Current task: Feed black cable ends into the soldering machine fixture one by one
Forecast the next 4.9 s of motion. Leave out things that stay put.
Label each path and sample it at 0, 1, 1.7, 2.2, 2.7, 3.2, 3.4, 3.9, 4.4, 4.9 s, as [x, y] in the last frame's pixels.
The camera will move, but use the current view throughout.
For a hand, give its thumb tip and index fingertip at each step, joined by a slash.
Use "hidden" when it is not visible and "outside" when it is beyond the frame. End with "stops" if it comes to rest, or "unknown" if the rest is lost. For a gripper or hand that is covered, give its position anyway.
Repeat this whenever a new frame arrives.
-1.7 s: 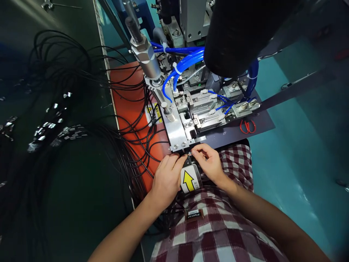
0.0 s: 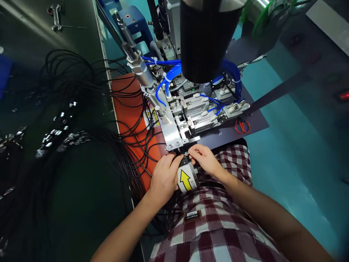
black cable: [180, 154] [166, 160] [163, 160] [155, 146] stops
black cable: hidden hidden hidden hidden [175, 183] [180, 186] [174, 192] [182, 183] [183, 173] [181, 170]
left hand: [176, 165]/[183, 155] [162, 174]/[170, 161] [160, 178]/[165, 163] [153, 165]/[162, 154] [162, 186]/[168, 183] [173, 192]/[178, 188] [171, 198]/[173, 195] [182, 190]/[185, 185] [185, 177]/[190, 168] [183, 173]/[188, 162]
right hand: [188, 150]/[190, 155] [187, 149]/[190, 155] [199, 145]/[197, 150] [208, 147]/[205, 151] [210, 161]/[194, 171] [195, 185]/[194, 181] [188, 186]/[188, 184] [191, 181]/[191, 179] [194, 169]/[194, 170] [189, 169]/[189, 170]

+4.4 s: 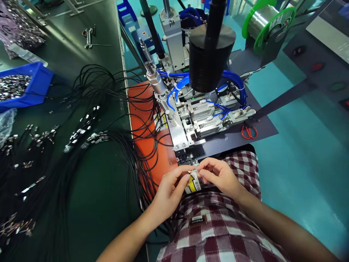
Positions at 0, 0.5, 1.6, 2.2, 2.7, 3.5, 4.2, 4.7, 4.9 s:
black cable: [188, 173] [187, 170] [187, 170] [187, 171] [189, 172] [187, 170] [187, 157] stops
left hand: [190, 177]/[195, 169] [188, 172]/[193, 163] [189, 169]/[189, 171] [189, 169]/[188, 171] [192, 173]/[190, 174] [189, 168]/[189, 171] [182, 163]/[189, 157] stops
right hand: [198, 170]/[199, 171] [194, 169]/[194, 171] [192, 170]/[193, 170] [192, 170]/[194, 170] [192, 168]/[195, 174] [192, 167]/[194, 172] [195, 153]/[198, 157] stops

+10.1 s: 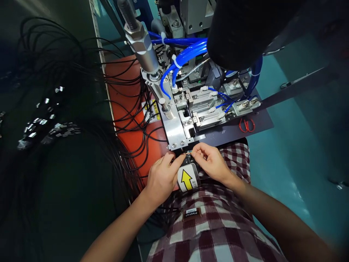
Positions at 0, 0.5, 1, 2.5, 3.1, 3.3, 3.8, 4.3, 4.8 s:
black cable: [184, 154] [183, 154] [182, 155] [165, 165] [154, 147] stops
black cable: hidden hidden hidden hidden hidden [133, 155] [160, 175] [188, 182] [195, 187]
left hand: [177, 163]/[183, 154] [177, 163]/[183, 156] [176, 165]/[184, 155] [165, 181]/[164, 163] [142, 156]/[154, 150] [130, 171]/[140, 168] [131, 170]/[137, 169] [185, 185]/[186, 180] [187, 193]/[193, 189]
right hand: [192, 153]/[193, 156] [190, 149]/[192, 154] [189, 148]/[192, 153] [206, 142]/[201, 147] [218, 145]/[213, 150] [220, 148]/[215, 153] [195, 178]/[188, 177] [204, 185]/[197, 186] [209, 185]/[204, 186]

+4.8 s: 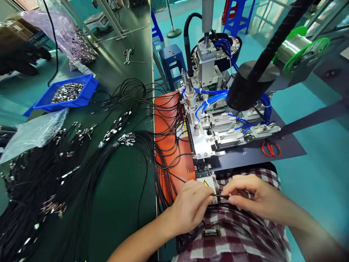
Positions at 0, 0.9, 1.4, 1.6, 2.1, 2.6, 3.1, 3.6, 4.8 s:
black cable: [215, 195] [211, 178] [210, 179] [209, 178] [210, 178] [210, 178] [211, 179] [213, 185] [210, 180]
left hand: [209, 197]/[213, 197] [214, 182]/[216, 178] [214, 180]/[215, 177] [213, 179]/[214, 174] [214, 178]/[212, 180] [214, 178]/[212, 180] [214, 179]/[212, 181] [216, 184]/[213, 188] [214, 180]/[211, 183]
right hand: [229, 195]/[224, 196] [220, 181]/[218, 178] [215, 179]/[217, 182] [215, 181]/[216, 184] [216, 179]/[217, 182] [216, 178]/[218, 182] [216, 180]/[216, 183] [216, 180]/[217, 184] [214, 179]/[215, 182]

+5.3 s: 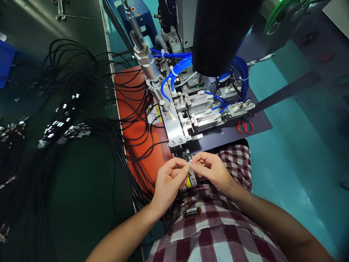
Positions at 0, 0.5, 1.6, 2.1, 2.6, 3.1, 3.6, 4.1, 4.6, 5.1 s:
black cable: [187, 166] [187, 165] [188, 166] [184, 162] [183, 153] stops
left hand: [189, 165]/[188, 167] [188, 165]/[187, 167] [189, 173]/[192, 170] [186, 163]/[186, 159] [177, 160]/[185, 153] [180, 160]/[185, 152] stops
right hand: [189, 166]/[193, 167] [190, 165]/[191, 167] [191, 165]/[193, 170] [192, 157]/[195, 161] [189, 149]/[192, 153] [189, 148]/[191, 152] [189, 148]/[191, 152] [190, 148]/[192, 152] [192, 150]/[192, 153] [191, 147]/[191, 149]

